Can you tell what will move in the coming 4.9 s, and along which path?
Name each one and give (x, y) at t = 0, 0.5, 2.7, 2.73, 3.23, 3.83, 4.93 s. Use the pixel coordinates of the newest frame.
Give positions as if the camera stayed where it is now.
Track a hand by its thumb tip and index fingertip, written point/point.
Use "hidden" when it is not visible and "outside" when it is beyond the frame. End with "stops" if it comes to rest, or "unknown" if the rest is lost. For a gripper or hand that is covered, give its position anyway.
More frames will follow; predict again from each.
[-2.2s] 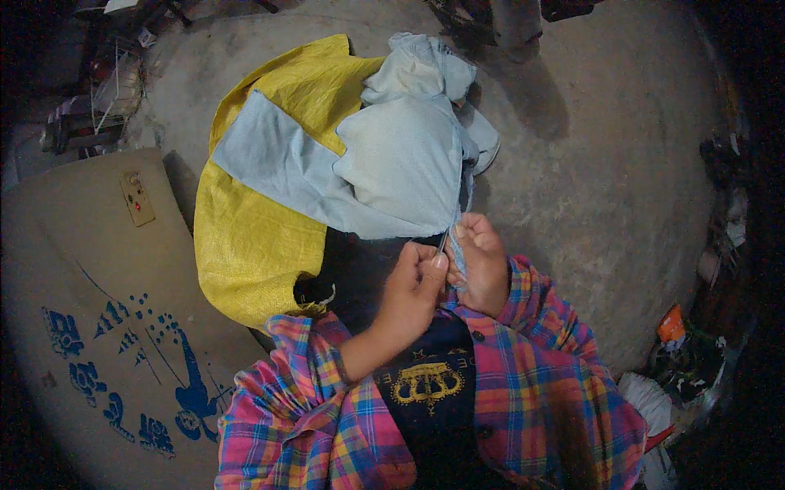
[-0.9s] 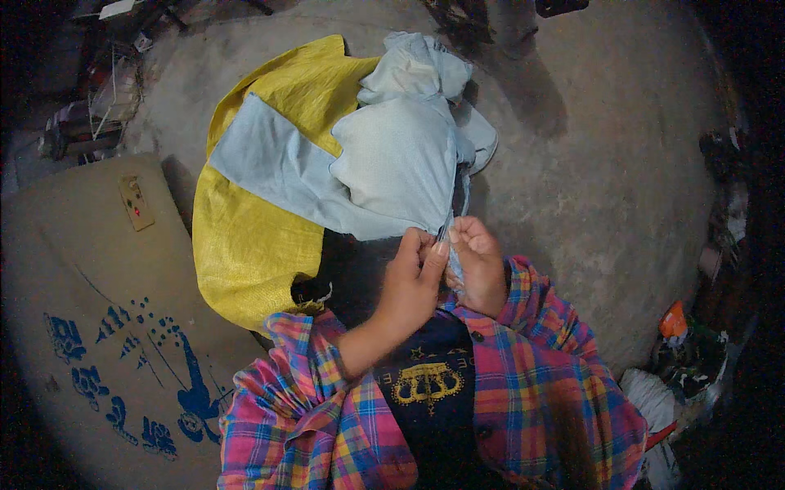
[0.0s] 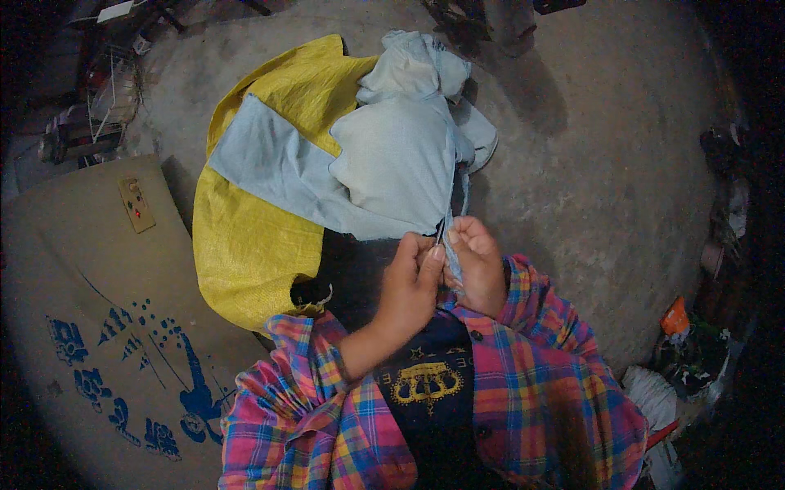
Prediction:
small metal thread snips: (439, 234) (440, 233) (437, 219) (437, 219) (437, 215) (436, 216) (439, 208)
left hand: (440, 251)/(435, 252) (441, 245)/(433, 247) (437, 232)/(432, 234) (437, 231)/(432, 232) (439, 227)/(432, 230) (436, 229)/(430, 231) (440, 217)/(430, 221)
right hand: (451, 232)/(445, 229) (451, 232)/(445, 229) (447, 241)/(440, 242) (446, 242)/(440, 242) (446, 246)/(439, 245) (443, 249)/(438, 247) (440, 256)/(432, 247)

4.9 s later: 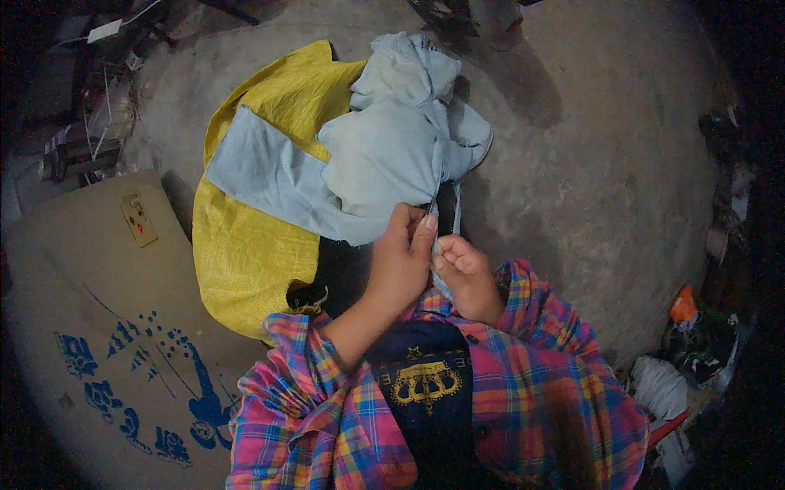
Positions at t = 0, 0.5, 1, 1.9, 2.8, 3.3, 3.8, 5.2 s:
small metal thread snips: (429, 211) (429, 208) (425, 214) (427, 218) (362, 225) (361, 194) (315, 195) hidden
left hand: (431, 220)/(422, 224) (430, 217)/(420, 220) (425, 223)/(417, 227) (429, 227)/(421, 229) (403, 236)/(379, 214) (378, 196)/(371, 181) (329, 187)/(323, 197) (297, 260)/(317, 247)
right hand: (433, 258)/(425, 249) (432, 258)/(423, 253) (431, 263)/(422, 255) (434, 268)/(426, 264) (458, 260)/(455, 256) (444, 186)/(440, 187) (460, 128)/(455, 113) (453, 192)/(456, 199)

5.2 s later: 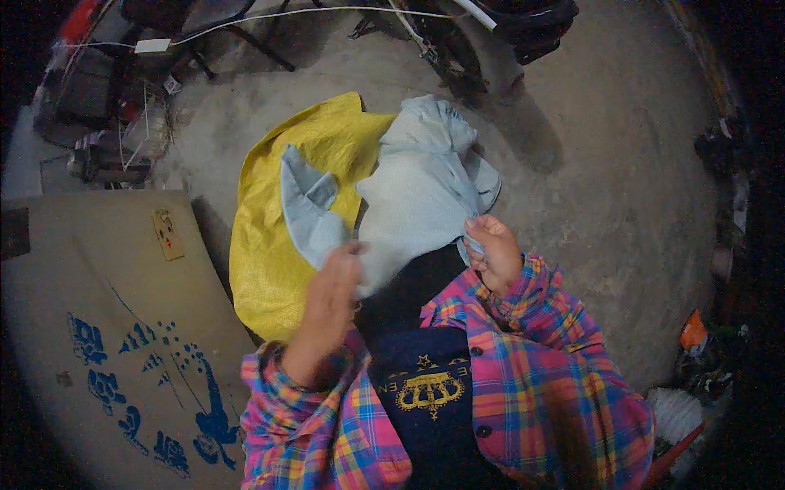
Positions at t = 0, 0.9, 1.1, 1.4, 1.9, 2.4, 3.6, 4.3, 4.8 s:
light blue denim garment: (405, 200) (415, 205) (416, 205) stops
left hand: (345, 265)/(358, 260) (462, 264)/(455, 259) (462, 263)/(457, 258) (462, 266)/(458, 262) (459, 269)/(457, 268) (462, 258)/(460, 257) (459, 258)/(451, 259) (383, 252)/(378, 250) (386, 281)/(380, 256)
right hand: (469, 221)/(471, 228) (473, 234)/(468, 237) (475, 233)/(470, 237) (475, 234)/(468, 237) (476, 235)/(469, 239) (474, 238)/(467, 242) (464, 247)/(459, 248) (502, 218)/(495, 219) (483, 201)/(481, 204)

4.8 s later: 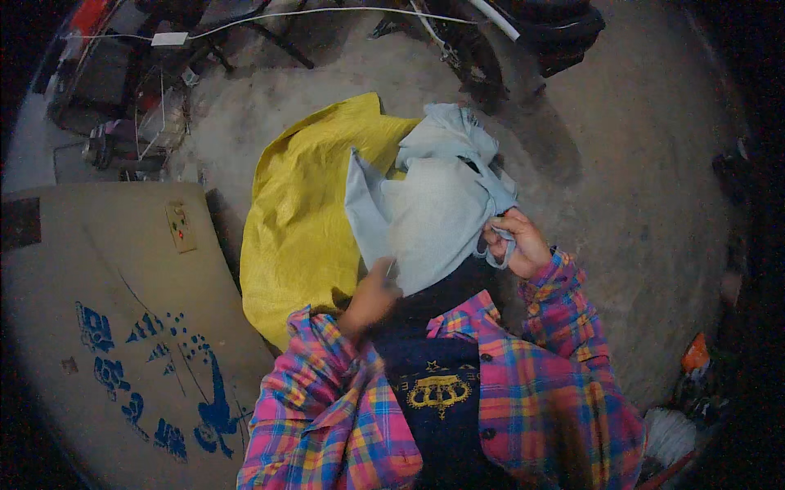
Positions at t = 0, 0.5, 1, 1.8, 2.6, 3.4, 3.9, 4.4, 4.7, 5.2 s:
light blue denim garment: (434, 211) (443, 201) (471, 160) (448, 152) (449, 164) (441, 173) (459, 172) (415, 175) (425, 139) outside
small metal thread snips: hidden hidden (228, 199) hidden (440, 212) (432, 221) (401, 207) (368, 174) (370, 143) (117, 92)
left hand: (395, 287)/(390, 261) (365, 269)/(360, 259) (252, 191)/(256, 189) (461, 188)/(451, 173) (460, 214)/(444, 213) (454, 226)/(440, 236) (418, 214)/(411, 207) (370, 194)/(367, 179) (357, 176)/(351, 153) (119, 112)/(121, 86)
right hand: (496, 215)/(494, 218) (502, 226)/(502, 235) (584, 155)/(568, 161) (527, 117)/(505, 122) (488, 123)/(489, 141) (463, 133)/(471, 155) (523, 135)/(517, 145) (457, 166)/(444, 149) (491, 126)/(471, 92) unknown

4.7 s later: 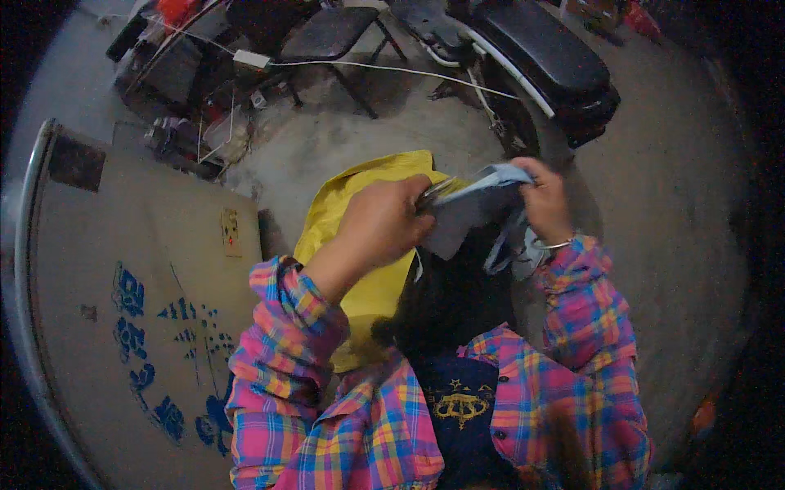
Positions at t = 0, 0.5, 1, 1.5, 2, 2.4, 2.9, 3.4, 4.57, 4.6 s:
light blue denim garment: (472, 196) (506, 105) (439, 173) (364, 333) (367, 267) (378, 292) (380, 298) (371, 278) (428, 292) (428, 292)
small metal thread snips: (433, 192) (239, 97) (216, 171) (209, 234) (208, 279) (228, 311) (247, 302) (270, 291) (355, 322) (357, 321)
left hand: (420, 216)/(418, 198) (238, 115)/(243, 93) (214, 196)/(217, 184) (226, 300)/(226, 291) (220, 288)/(220, 278) (239, 316)/(236, 311) (336, 325)/(348, 333) (283, 286)/(278, 281) (383, 331)/(374, 327) (383, 330)/(373, 326)
right hand: (522, 191)/(509, 162) (724, 128)/(714, 91) (656, 144)/(644, 120) (548, 370)/(543, 348) (618, 210)/(607, 182) (493, 367)/(483, 358) (494, 364)/(488, 362) (491, 314)/(483, 301) (484, 362)/(476, 351) (491, 361)/(485, 350)

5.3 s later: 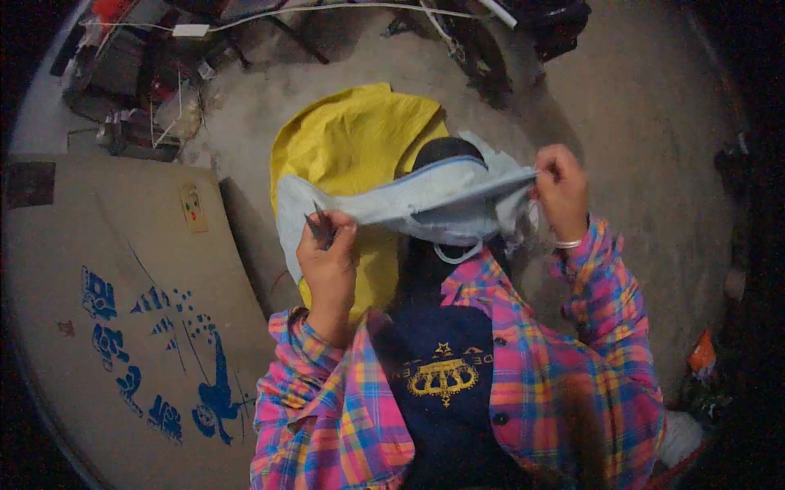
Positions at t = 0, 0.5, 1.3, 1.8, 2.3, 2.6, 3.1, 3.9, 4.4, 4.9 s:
light blue denim garment: (435, 196) (462, 91) (425, 187) (425, 179) (427, 175) (426, 167) (422, 189) stops
small metal thread snips: (320, 227) (273, 217) hidden hidden hidden hidden hidden (454, 252) stops
left hand: (349, 221)/(343, 218) (305, 191)/(298, 167) (402, 264)/(409, 243) (393, 255)/(396, 239) (390, 240)/(392, 223) (387, 237)/(388, 223) (411, 284)/(400, 264) (457, 264)/(448, 256) (462, 257)/(454, 258) (458, 258)/(451, 259)
right hand: (540, 170)/(541, 165) (624, 125)/(630, 121) (446, 216)/(452, 214) (489, 203)/(483, 194) (453, 244)/(439, 225) (436, 194)/(430, 186) (457, 228)/(459, 232) (473, 239)/(464, 237) (468, 242)/(458, 235) (464, 244)/(456, 238)

